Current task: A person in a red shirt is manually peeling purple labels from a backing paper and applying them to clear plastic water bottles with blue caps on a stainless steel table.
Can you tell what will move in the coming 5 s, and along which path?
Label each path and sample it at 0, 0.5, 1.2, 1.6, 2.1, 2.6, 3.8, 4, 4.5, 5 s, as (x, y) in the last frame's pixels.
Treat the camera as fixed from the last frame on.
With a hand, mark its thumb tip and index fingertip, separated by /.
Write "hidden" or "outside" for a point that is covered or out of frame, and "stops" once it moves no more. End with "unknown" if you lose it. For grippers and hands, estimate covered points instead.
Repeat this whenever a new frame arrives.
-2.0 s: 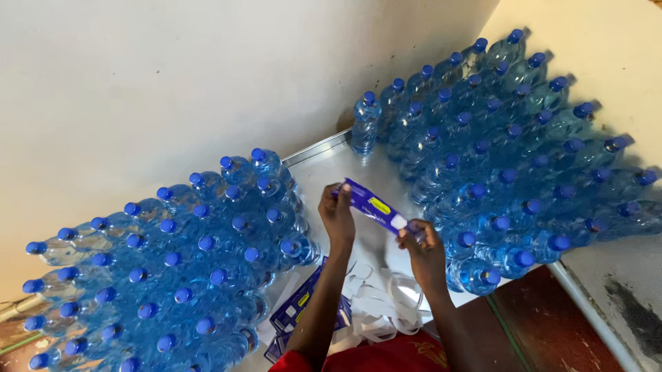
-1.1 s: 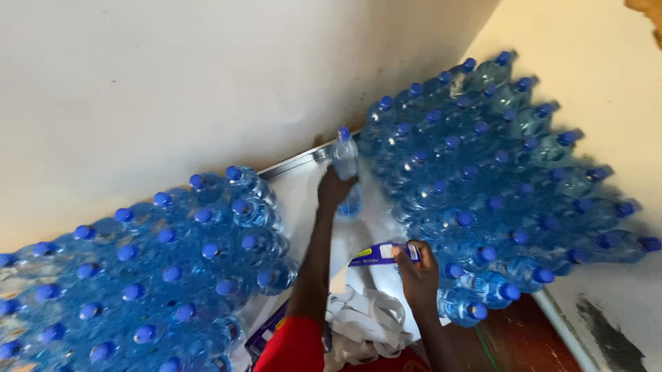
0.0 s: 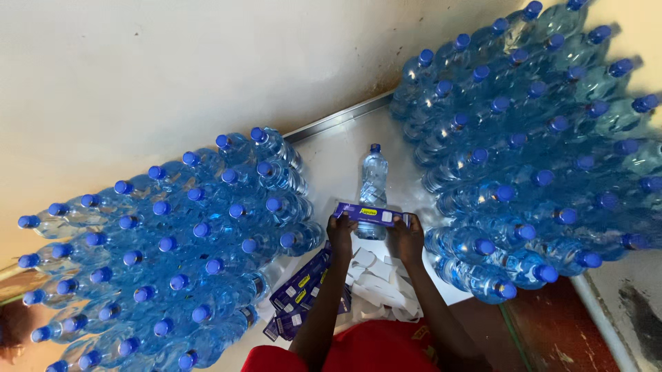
clear water bottle with blue cap: (372, 191) (372, 191) (374, 190) (365, 197) (372, 198) (378, 199) (277, 289) (263, 286) stops
purple bottle label: (370, 215) (375, 216) (372, 216) (363, 219) (368, 218) (369, 231) hidden hidden hidden hidden
left hand: (347, 209)/(347, 215) (350, 213)/(349, 219) (350, 209)/(353, 214) (354, 215)/(356, 214) (355, 213)/(353, 224) (354, 204)/(351, 211) (306, 290)/(291, 290) (309, 295)/(298, 294) (297, 294)/(297, 288) (336, 293)/(333, 284)
right hand: (393, 215)/(396, 217) (400, 211)/(404, 214) (392, 212)/(392, 216) (380, 218)/(389, 210) (355, 179)/(374, 185) (380, 193)/(373, 180) (272, 315)/(269, 266) (255, 303)/(256, 261) (331, 273)/(338, 253) (352, 275)/(353, 281)

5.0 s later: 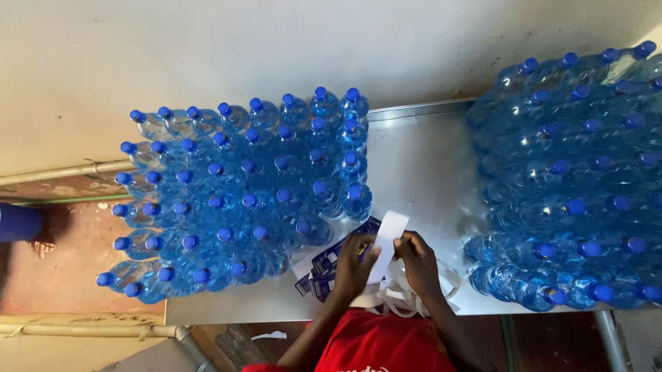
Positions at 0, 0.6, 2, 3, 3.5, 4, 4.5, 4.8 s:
clear water bottle with blue cap: hidden hidden hidden hidden hidden (513, 250) (432, 195) (433, 194)
purple bottle label: (386, 246) (407, 259) (438, 253) (428, 200) (466, 269) (535, 303) (446, 206) (426, 204)
left hand: (379, 254)/(376, 247) (414, 242)/(417, 237) (439, 243)/(439, 250) (417, 212)/(423, 216) (425, 320)/(439, 320) (515, 275)/(523, 231) (443, 194)/(437, 183) (415, 188)/(409, 193)
right hand: (397, 244)/(395, 251) (420, 257)/(418, 249) (455, 253)/(457, 242) (454, 297)/(467, 291) (483, 254)/(486, 243) (529, 301)/(537, 301) (471, 204)/(473, 211) (450, 208)/(449, 211)

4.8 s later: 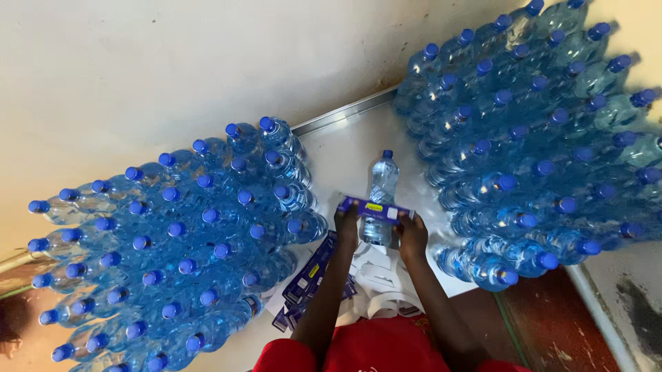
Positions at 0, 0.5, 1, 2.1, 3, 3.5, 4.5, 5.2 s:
clear water bottle with blue cap: (381, 196) (381, 196) (381, 196) (381, 201) (367, 213) (308, 135) (308, 142) (308, 142)
purple bottle label: (376, 210) (381, 223) (380, 223) (372, 220) (370, 253) hidden hidden hidden
purple bottle label: hidden hidden hidden hidden hidden hidden (328, 254) (363, 279)
left hand: (361, 198)/(357, 203) (363, 210)/(358, 214) (364, 211)/(361, 216) (360, 208)/(359, 215) (339, 211)/(349, 220) (345, 301)/(330, 277) (332, 259)/(326, 267) (359, 267)/(365, 257)
right hand: (401, 207)/(402, 208) (407, 218)/(407, 222) (405, 215)/(405, 220) (366, 183)/(378, 195) (354, 225)/(362, 191) (292, 137)/(318, 108) (353, 249)/(356, 235) (372, 269)/(372, 270)

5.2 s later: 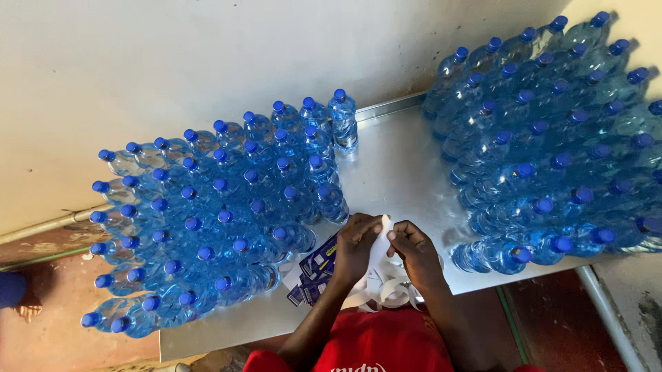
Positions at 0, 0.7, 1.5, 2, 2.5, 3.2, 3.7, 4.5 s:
purple bottle label: (381, 246) (373, 218) (424, 225) (417, 218) (471, 223) (426, 233) (340, 174) (374, 184)
left hand: (379, 230)/(385, 222) (330, 200)/(327, 200) (420, 209)/(421, 211) (405, 201)/(409, 204) (391, 261)/(383, 254) (421, 228)/(424, 232) (302, 166)/(311, 166) (352, 226)/(356, 216)
right hand: (389, 240)/(389, 243) (401, 255)/(403, 243) (446, 226)/(448, 222) (442, 220)/(441, 220) (507, 226)/(506, 222) (443, 231)/(433, 221) (436, 267)/(432, 270) (387, 269)/(392, 237)

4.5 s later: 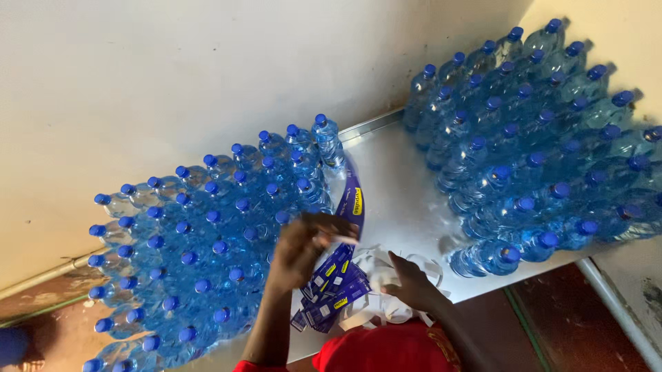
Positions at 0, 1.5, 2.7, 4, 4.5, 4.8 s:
clear water bottle with blue cap: hidden (415, 203) (397, 200) (397, 200) (386, 208) (386, 209)
purple bottle label: (352, 204) (431, 232) (395, 219) (402, 224) (386, 228) (377, 229)
left hand: (335, 247)/(339, 236) (437, 204)/(415, 205) (372, 211)/(371, 217) (382, 219)/(380, 224) (374, 228)/(375, 228) (358, 228)/(365, 229)
right hand: (384, 285)/(386, 252) (454, 231)/(459, 230) (413, 217)/(416, 218) (418, 216)/(419, 220) (402, 218)/(401, 216) (390, 205)/(388, 221)

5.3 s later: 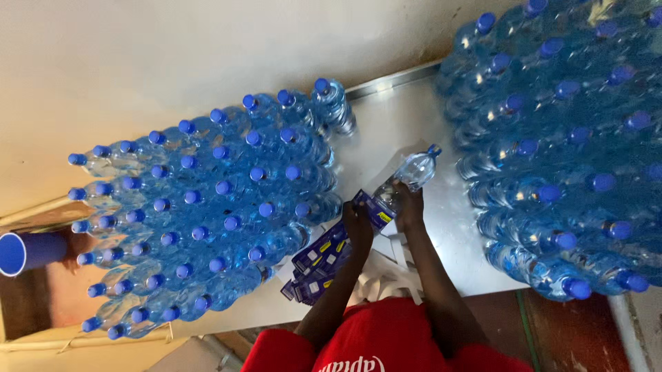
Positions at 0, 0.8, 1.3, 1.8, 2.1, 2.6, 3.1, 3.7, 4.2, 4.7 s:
clear water bottle with blue cap: (405, 180) (431, 195) (353, 153) (338, 141) stops
purple bottle label: (375, 211) (393, 238) hidden hidden hidden hidden hidden hidden hidden hidden
purple bottle label: hidden hidden hidden (336, 243) (333, 244) (374, 280) (324, 291) (350, 287) (313, 285) (322, 312)
pile of white backing paper strips: (385, 277) (385, 277) (385, 277) (385, 277) (385, 277) (385, 277) (393, 288) (465, 315) hidden hidden
left hand: (360, 201)/(361, 209) (399, 208)/(401, 192) (349, 246)/(338, 233) (335, 246)/(333, 246) (338, 257)/(327, 261) (355, 269)/(356, 270) (314, 276)/(318, 274) (346, 271)/(350, 271) (305, 272)/(309, 271) (332, 287)/(336, 285)
right hand: (388, 173)/(402, 171) (415, 205)/(417, 180) (337, 165)/(353, 128) (347, 178)/(371, 148) (367, 234)/(380, 217) (392, 270)/(386, 269) (376, 305)/(375, 272) (462, 303)/(483, 302) (371, 262)/(403, 232) (347, 309)/(356, 263)

